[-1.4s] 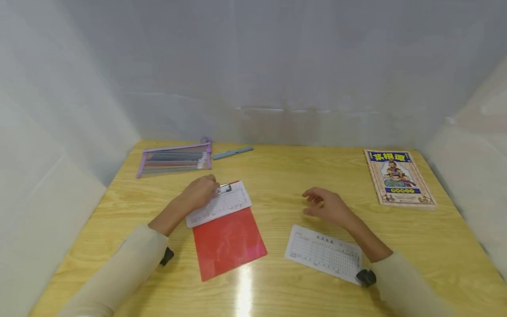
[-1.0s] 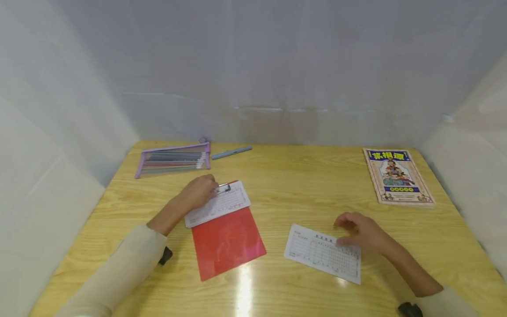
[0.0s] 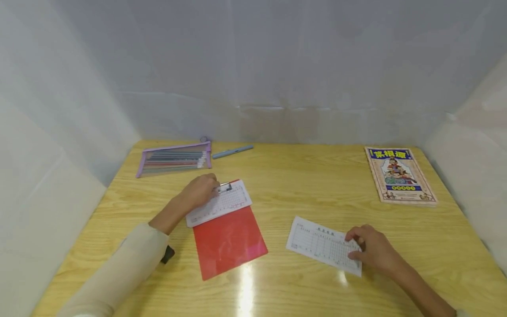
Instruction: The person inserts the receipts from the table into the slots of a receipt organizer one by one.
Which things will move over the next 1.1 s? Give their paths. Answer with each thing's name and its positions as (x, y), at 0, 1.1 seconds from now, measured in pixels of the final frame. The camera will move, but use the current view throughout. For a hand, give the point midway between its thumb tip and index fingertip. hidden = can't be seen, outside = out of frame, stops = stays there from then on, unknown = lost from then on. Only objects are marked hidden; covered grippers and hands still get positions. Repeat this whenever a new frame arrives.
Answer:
white paper receipt: (325, 246) (302, 207)
right hand: (338, 246) (312, 199)

